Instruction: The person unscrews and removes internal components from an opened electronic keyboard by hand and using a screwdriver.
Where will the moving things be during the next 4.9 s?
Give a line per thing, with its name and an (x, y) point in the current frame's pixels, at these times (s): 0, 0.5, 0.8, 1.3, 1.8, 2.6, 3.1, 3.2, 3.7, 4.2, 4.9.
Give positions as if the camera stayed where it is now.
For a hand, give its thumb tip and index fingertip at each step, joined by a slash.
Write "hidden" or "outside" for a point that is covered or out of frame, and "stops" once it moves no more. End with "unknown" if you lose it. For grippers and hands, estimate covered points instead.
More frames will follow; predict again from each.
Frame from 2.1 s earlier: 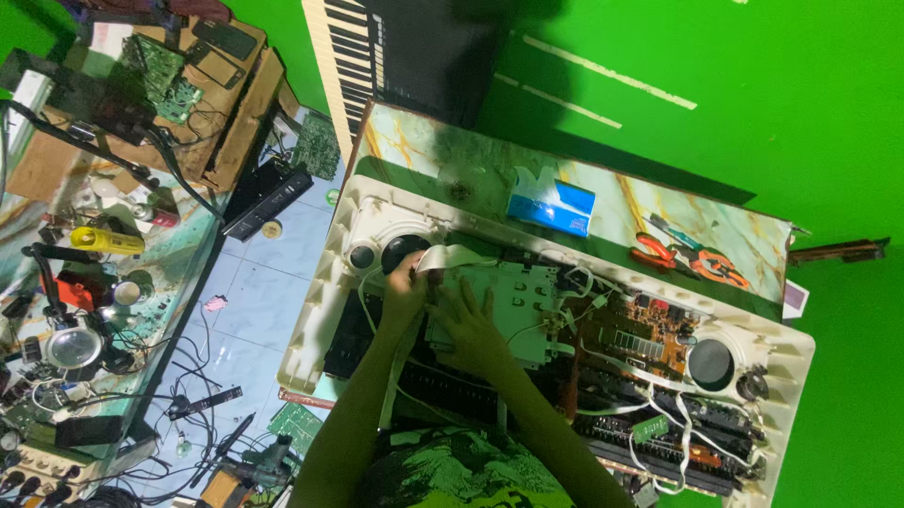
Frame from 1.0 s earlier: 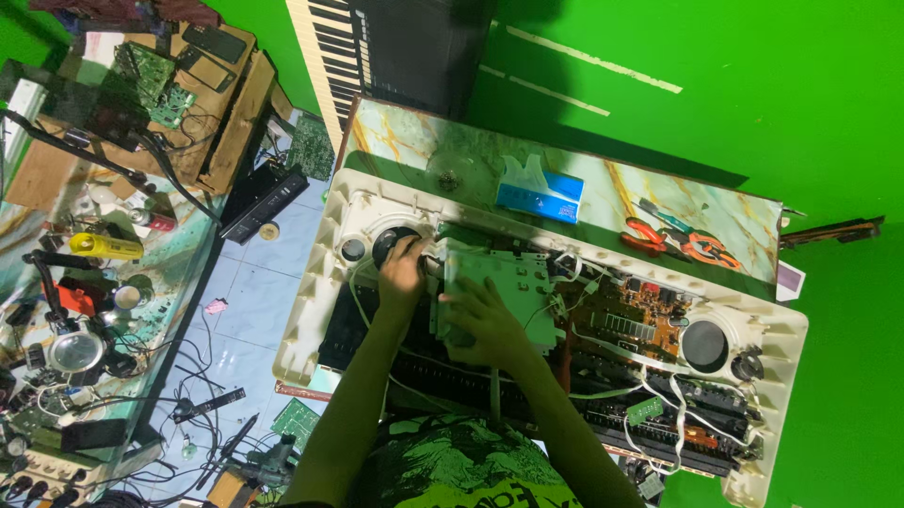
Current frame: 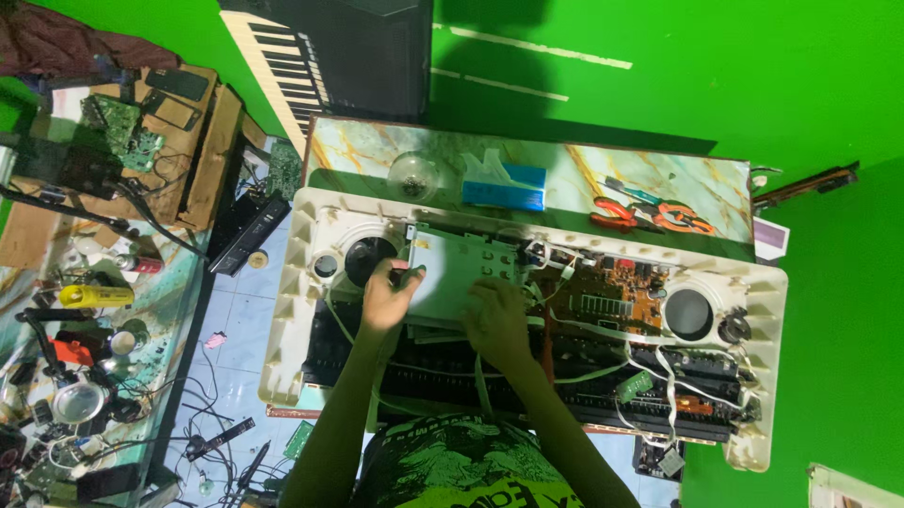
silver metal drive casing: (463, 278) (452, 266) (437, 246) (424, 231) (414, 231) stops
red screwdriver with yellow cap: (547, 353) (547, 353) (547, 353) (547, 353) (547, 353) (547, 353) (547, 353) (547, 353) (564, 342) (566, 336) (535, 332)
left hand: (420, 277)/(403, 269) (401, 268)/(394, 265) (384, 254)/(378, 250) (381, 232)/(375, 232) (373, 243)/(361, 235) (458, 316)/(453, 297) (498, 338)/(486, 312) (504, 339)/(493, 319) (513, 347)/(512, 329) (525, 371)/(531, 353) (508, 367)/(512, 356)
right hand: (464, 315)/(472, 289) (513, 314)/(516, 283) (505, 284)/(512, 261) (476, 258)/(493, 232) (462, 268)/(480, 242) (527, 323)/(534, 298) (542, 356)/(554, 332) (545, 356)/(559, 330) (557, 362)/(568, 338) (548, 343)/(558, 328) (526, 342)/(528, 332)

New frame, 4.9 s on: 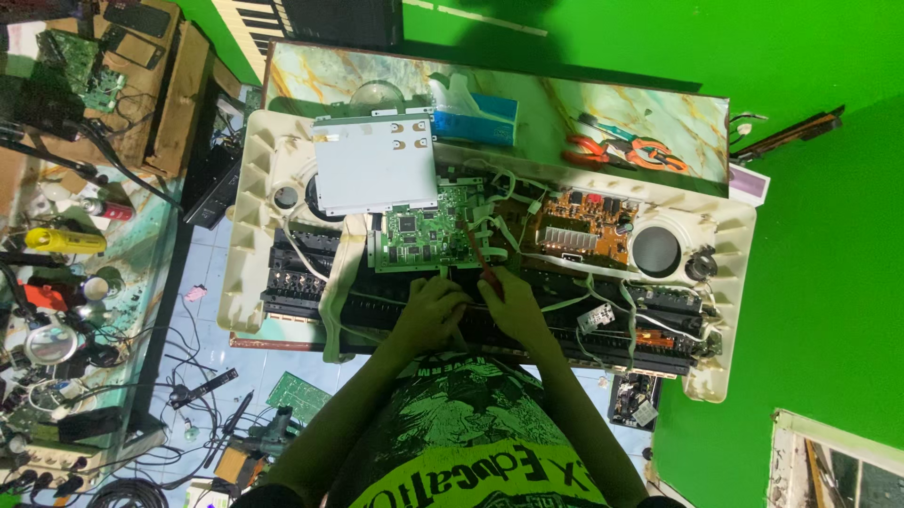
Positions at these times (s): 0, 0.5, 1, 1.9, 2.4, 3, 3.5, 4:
red screwdriver with yellow cap: (489, 274) (473, 277) (415, 275) (401, 237) (386, 233) (377, 236) (347, 239) (351, 245)
left hand: (462, 310)/(466, 299) (398, 290)/(395, 286) (359, 275)/(349, 271) stops
right hand: (481, 285)/(485, 277) (477, 296)/(480, 272) (426, 293)/(422, 267) (412, 248)/(418, 226) (402, 244)/(402, 228) (386, 247)/(391, 232) (352, 247)/(361, 219) (356, 258)/(356, 247)

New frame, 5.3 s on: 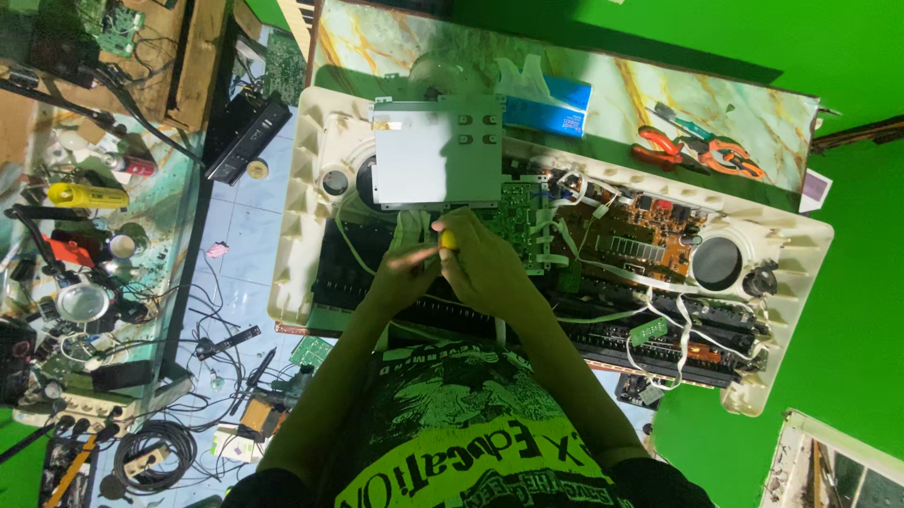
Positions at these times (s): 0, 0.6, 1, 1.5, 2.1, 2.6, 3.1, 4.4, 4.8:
red screwdriver with yellow cap: (448, 243) (451, 245) (442, 245) (445, 238) (444, 233) (446, 233) (451, 230) (438, 250) (458, 261)
left hand: (437, 265)/(441, 252) (438, 264)/(442, 249) (442, 265)/(444, 250) (442, 268)/(446, 252) (440, 267)/(442, 251) (442, 266)/(445, 248) (436, 271)/(444, 259) (433, 266)/(441, 246) (426, 254)/(424, 244)
right hand: (442, 253)/(439, 225) (451, 239)/(436, 226) (442, 243)/(430, 228) (447, 242)/(434, 211) (444, 236)/(431, 212) (447, 227)/(434, 213) (452, 234)/(445, 213) (438, 258)/(433, 227) (451, 271)/(425, 239)

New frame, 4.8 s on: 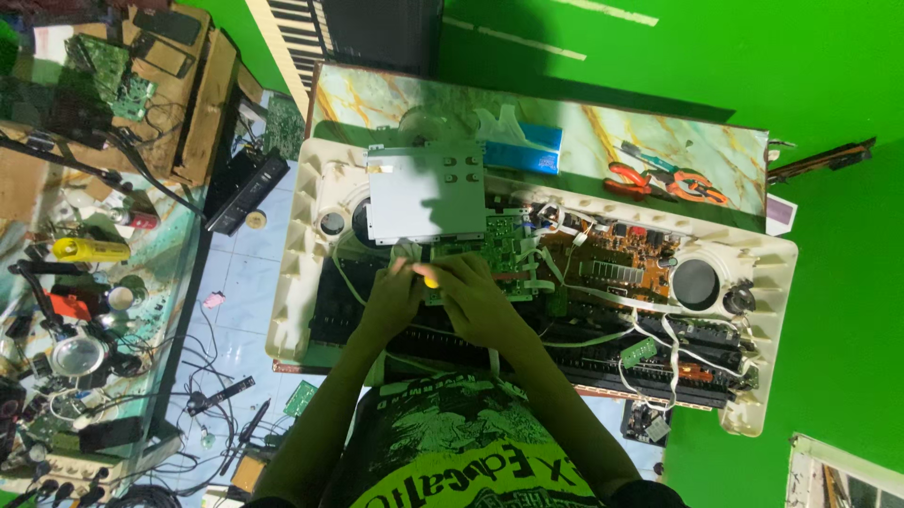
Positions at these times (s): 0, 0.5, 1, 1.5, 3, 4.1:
red screwdriver with yellow cap: (449, 278) (473, 275) (456, 270) stops
clear round screw bowl: (424, 127) (424, 127) (424, 127) (424, 127) (408, 125) (402, 128)
left hand: (421, 284)/(419, 275) (423, 266)/(420, 260) (425, 258)/(423, 255) (431, 227)/(434, 223) (395, 136)/(387, 123) (375, 133)/(385, 121)
right hand: (444, 292)/(420, 263) (450, 285)/(442, 262) (443, 265)/(438, 248) (439, 228)/(442, 216) (447, 142)/(445, 138) (421, 133)/(425, 133)

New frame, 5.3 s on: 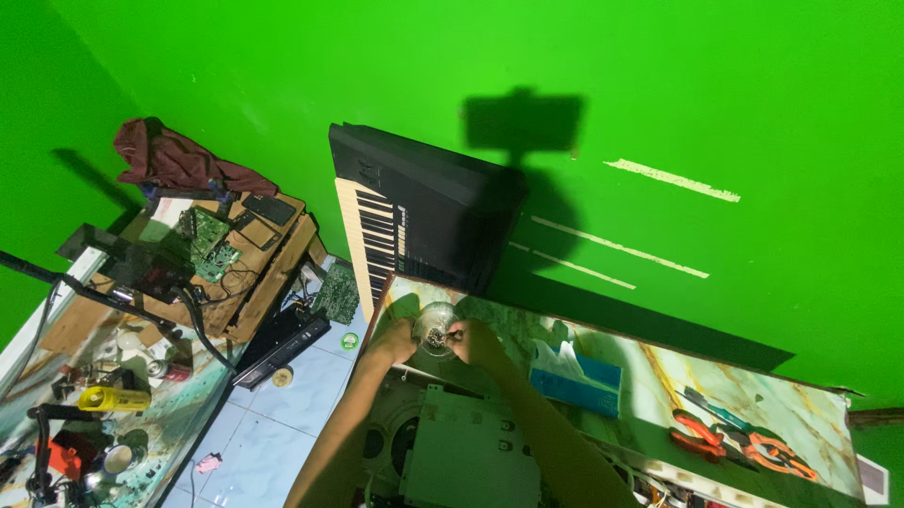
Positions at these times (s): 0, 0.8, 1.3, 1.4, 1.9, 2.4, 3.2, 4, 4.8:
red screwdriver with yellow cap: outside outside outside outside outside outside outside outside (541, 470)
green main circuit board: outside outside outside outside outside outside (551, 496) (555, 495) outside
clear round screw bowl: (438, 330) (445, 308) stops
left hand: (418, 343)/(411, 332) (422, 347)/(415, 340) (502, 501)/(501, 486) outside/(508, 501) outside/(516, 498) outside outside outside (435, 455)/(409, 428)
right hand: (444, 341)/(448, 335) (515, 400)/(514, 382) outside/(545, 492) outside/(551, 496) outside/(556, 497) outside outside outside (520, 463)/(530, 448)

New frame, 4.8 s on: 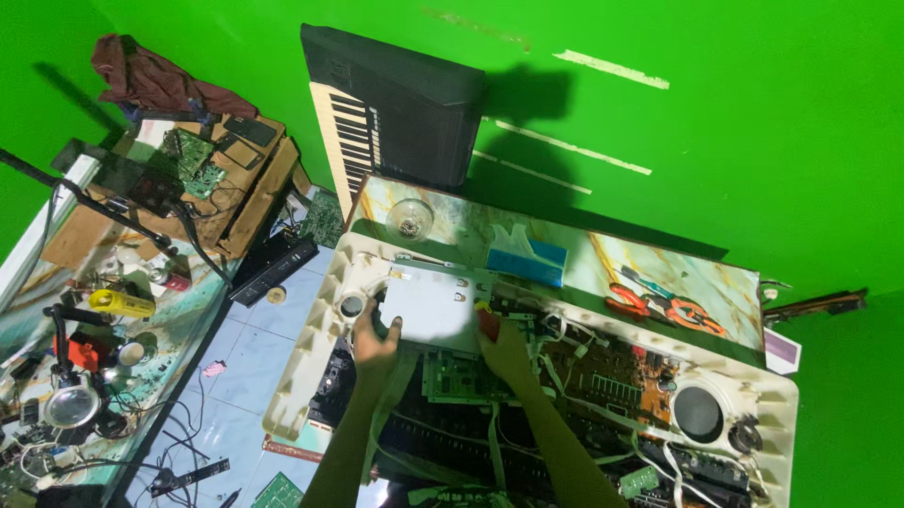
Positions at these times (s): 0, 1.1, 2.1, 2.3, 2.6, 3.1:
silver metal drive casing: (431, 308) (359, 284) (371, 286) stops
red screwdriver with yellow cap: (487, 322) (405, 277) (506, 355) (535, 369) stops
green main circuit board: (473, 367) (473, 367) (473, 353) (486, 346) stops
left hand: (398, 322)/(374, 301) (328, 315)/(306, 302) (434, 350)/(430, 331) (460, 359)/(451, 335) (460, 361)/(438, 330) (456, 365)/(440, 331)
right hand: (476, 331)/(487, 322) (401, 286)/(410, 271) (502, 363)/(514, 345) (531, 377)/(543, 361) stops

